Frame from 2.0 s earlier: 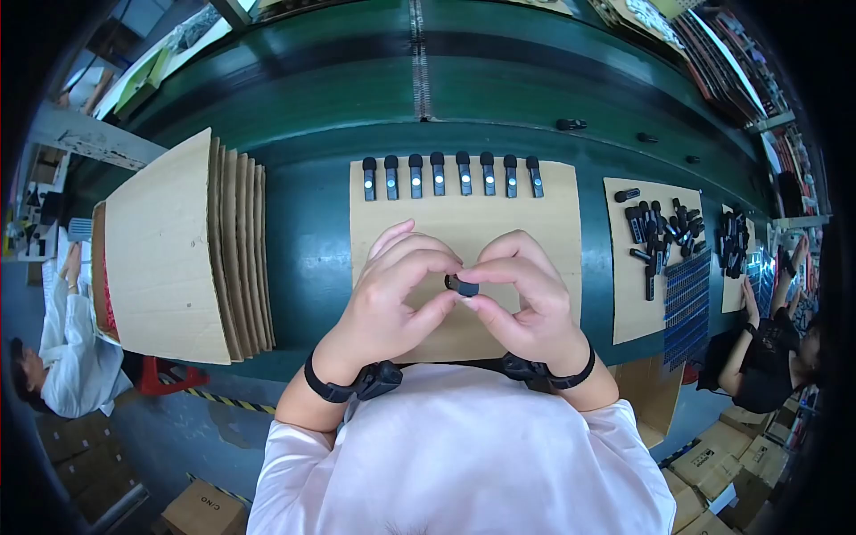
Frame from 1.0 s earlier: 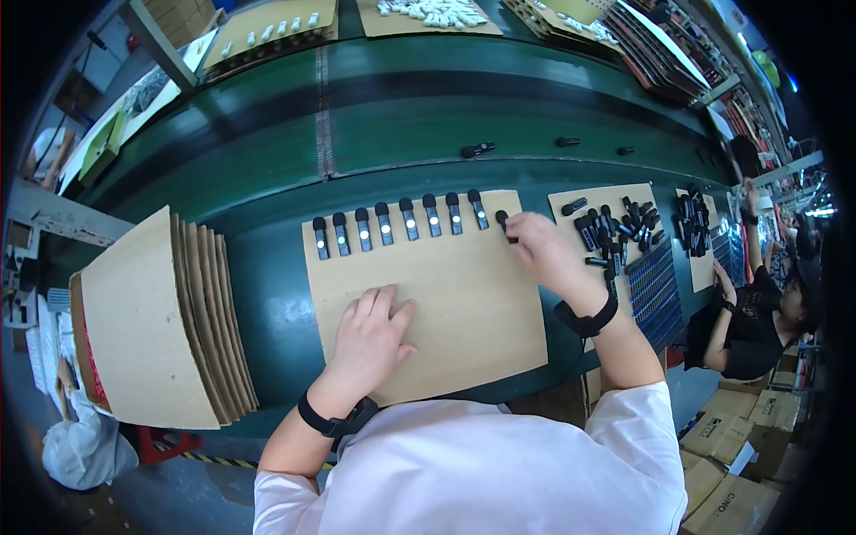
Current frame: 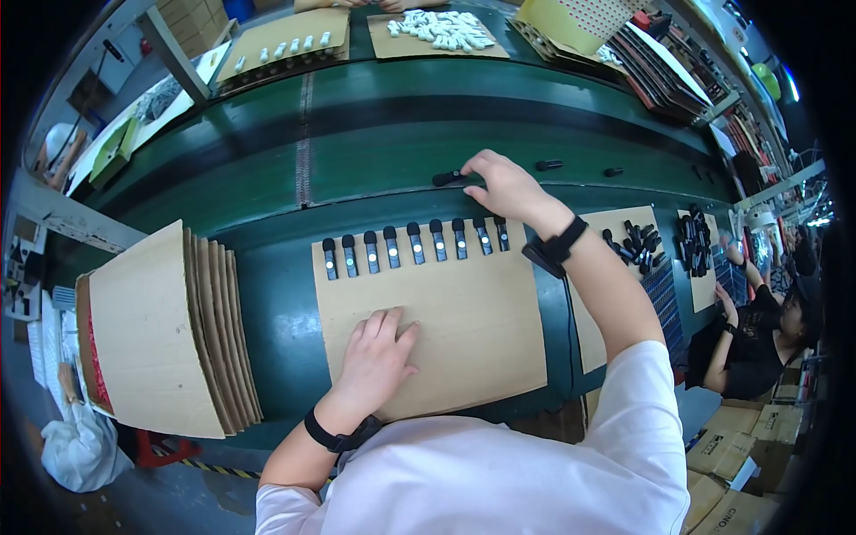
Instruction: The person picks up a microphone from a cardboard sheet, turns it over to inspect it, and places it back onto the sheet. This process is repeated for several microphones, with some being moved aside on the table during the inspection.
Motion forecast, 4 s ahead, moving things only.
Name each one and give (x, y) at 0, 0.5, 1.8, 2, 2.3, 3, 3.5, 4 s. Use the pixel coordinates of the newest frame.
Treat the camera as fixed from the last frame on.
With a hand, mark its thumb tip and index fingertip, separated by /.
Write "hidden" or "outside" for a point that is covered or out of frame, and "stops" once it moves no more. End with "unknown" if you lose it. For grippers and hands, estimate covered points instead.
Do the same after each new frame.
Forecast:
black clip-on microphone: (451, 177) (415, 212) (338, 376) (346, 372) (357, 370) (322, 321) (323, 299) (326, 298)
right hand: (472, 188)/(470, 175) (436, 214)/(438, 200) (423, 355)/(420, 330) (424, 357)/(419, 334) (416, 361)/(403, 337) (442, 360)/(427, 333) (440, 360)/(425, 332) (444, 299)/(435, 271)

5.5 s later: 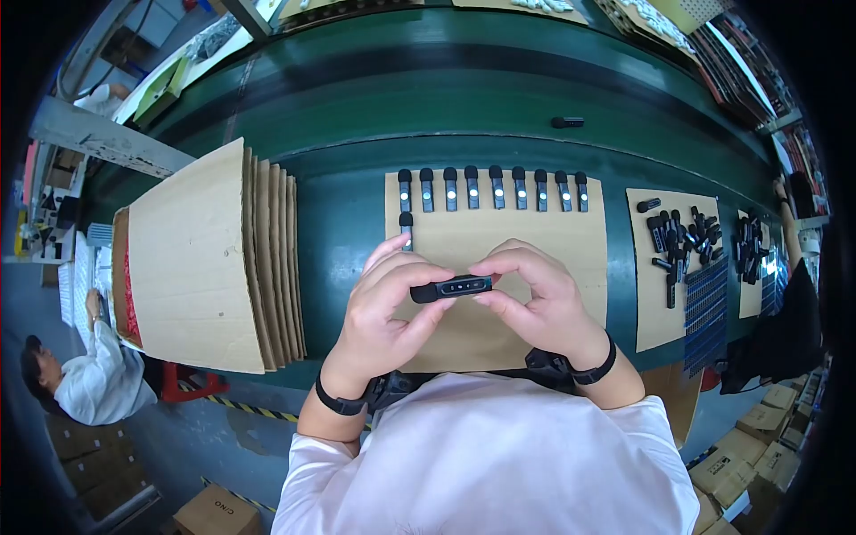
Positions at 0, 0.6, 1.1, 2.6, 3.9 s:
black clip-on microphone: (451, 288) (451, 286) (432, 239) stops
black clip-on microphone: (567, 122) (567, 122) (567, 122) (446, 123) (448, 297)
left hand: (448, 303)/(447, 275) (450, 297)/(445, 274) (427, 314)/(424, 295) (422, 316)/(421, 296) (443, 312)/(440, 289)
right hand: (479, 301)/(475, 271) (470, 296)/(463, 274) (450, 259)/(441, 243) (466, 134)/(463, 125) (475, 312)/(472, 285)

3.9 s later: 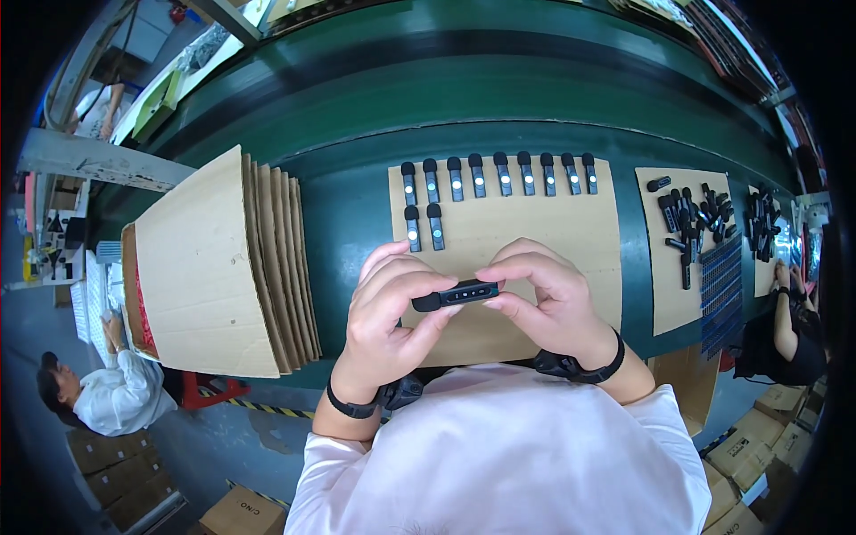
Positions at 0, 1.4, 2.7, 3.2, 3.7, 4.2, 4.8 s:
black clip-on microphone: (455, 294) (463, 239) (466, 224) stops
black clip-on microphone: (658, 183) (658, 183) (645, 179) (557, 256) (540, 349) (579, 376) (539, 374)
left hand: (453, 307)/(448, 284) (451, 311)/(453, 292) (436, 305)/(434, 290) (442, 275)/(445, 241) (474, 322)/(475, 300) (527, 345)/(524, 333) (492, 346)/(486, 325)
right hand: (486, 305)/(481, 278) (482, 272)/(472, 262) (649, 184)/(647, 175) (521, 258)/(517, 236) (512, 336)/(519, 315) (556, 365)/(564, 347) (542, 376)/(549, 358)

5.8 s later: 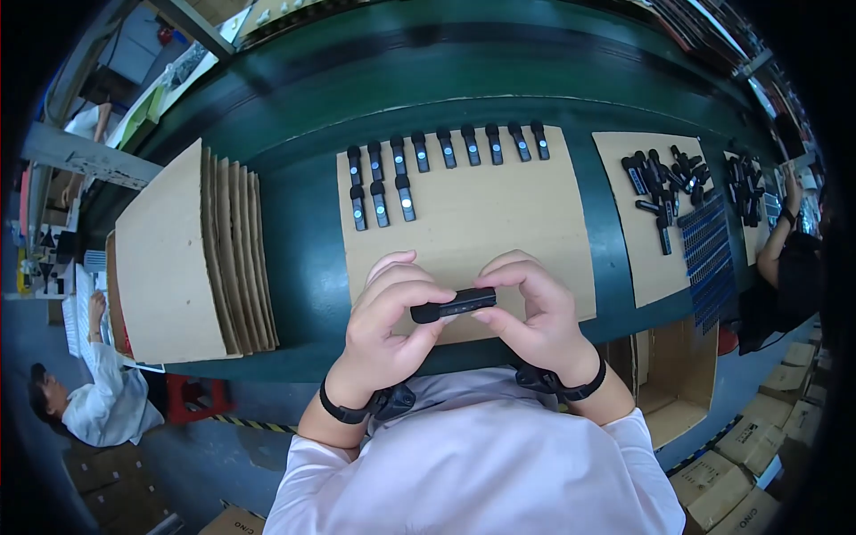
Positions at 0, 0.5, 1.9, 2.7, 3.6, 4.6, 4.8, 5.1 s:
black clip-on microphone: (453, 305) hidden (428, 188) stops
black clip-on microphone: (647, 206) (647, 206) hidden (525, 248) (454, 261) (467, 262) stops
left hand: (447, 317)/(445, 295) (433, 284)/(426, 260) (417, 287)/(413, 269) (459, 271)/(456, 243) (454, 285)/(447, 253) (455, 283)/(455, 253) (457, 281)/(455, 252) (458, 286)/(458, 261)
right hand: (475, 318)/(480, 280) (460, 268)/(450, 245) (629, 214)/(630, 197) (529, 274)/(535, 241) (486, 285)/(482, 251) (480, 283)/(476, 248) (478, 281)/(478, 248) (466, 279)/(462, 256)

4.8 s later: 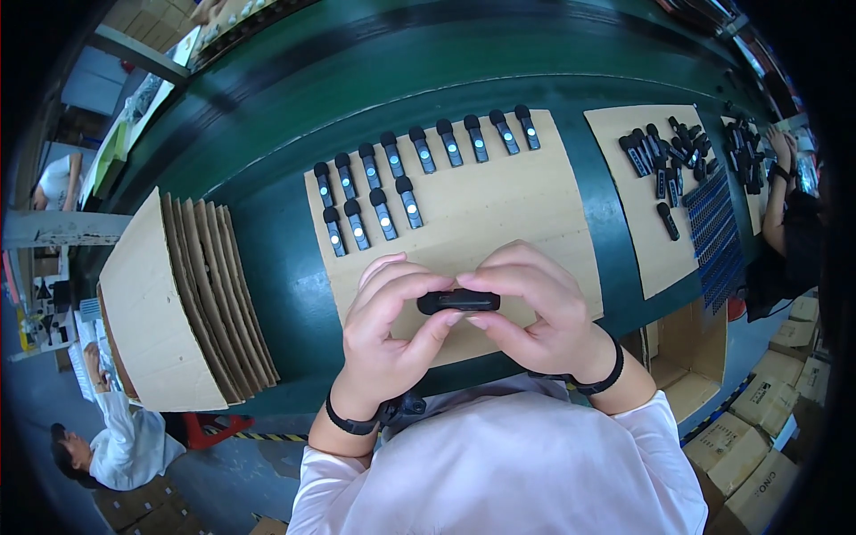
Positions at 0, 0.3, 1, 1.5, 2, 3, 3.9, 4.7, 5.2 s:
black clip-on microphone: (459, 302) (455, 305) (445, 226) (442, 197) stops
black clip-on microphone: (667, 221) (667, 221) (667, 221) (667, 221) (635, 240) (478, 318) (475, 314) stops
left hand: (451, 312)/(445, 285) (453, 313)/(449, 291) (440, 309)/(432, 278) (443, 312)/(436, 280) (431, 302)/(423, 279) (470, 336)/(452, 300) (465, 321)/(456, 303) (464, 317)/(452, 292) (458, 338)/(432, 295)
right hand: (473, 314)/(469, 285) (459, 312)/(452, 292) (466, 257)/(456, 241) (462, 234)/(452, 216) (629, 227)/(638, 209) (501, 321)/(506, 291) (476, 304)/(477, 279) (496, 314)/(495, 282) (492, 331)/(499, 283)

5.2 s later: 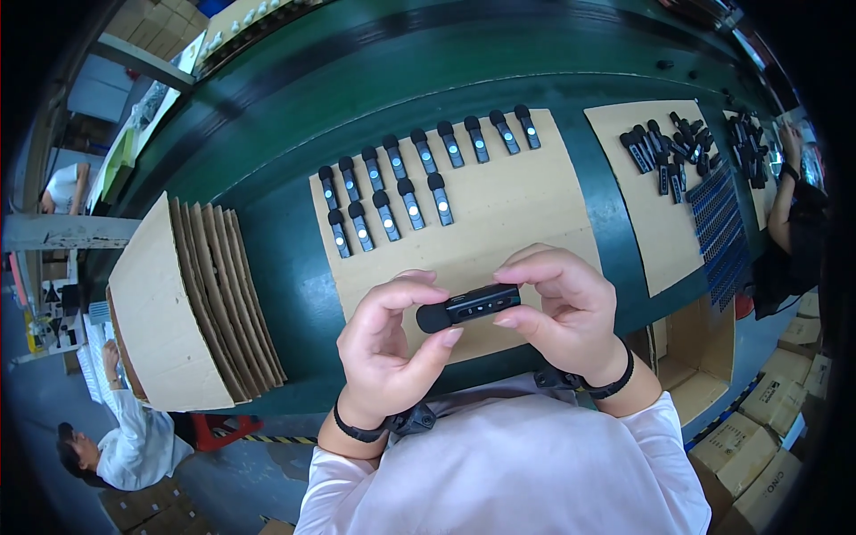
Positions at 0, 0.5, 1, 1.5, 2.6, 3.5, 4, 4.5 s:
black clip-on microphone: (468, 308) (461, 314) (426, 313) (423, 319) (421, 304) (412, 328) (416, 327) (417, 318)
left hand: (458, 335)/(432, 293) (457, 333)/(427, 288) (424, 321)/(449, 281) (424, 310)/(454, 287) (430, 317)/(457, 269) (413, 334)/(469, 312) (414, 334)/(470, 312) (411, 322)/(470, 296)
right hand: (492, 329)/(497, 280) (487, 345)/(499, 291) (454, 364)/(479, 320) (455, 364)/(483, 322) (457, 354)/(479, 305) (446, 365)/(451, 261) (448, 362)/(454, 262) (448, 368)/(452, 258)

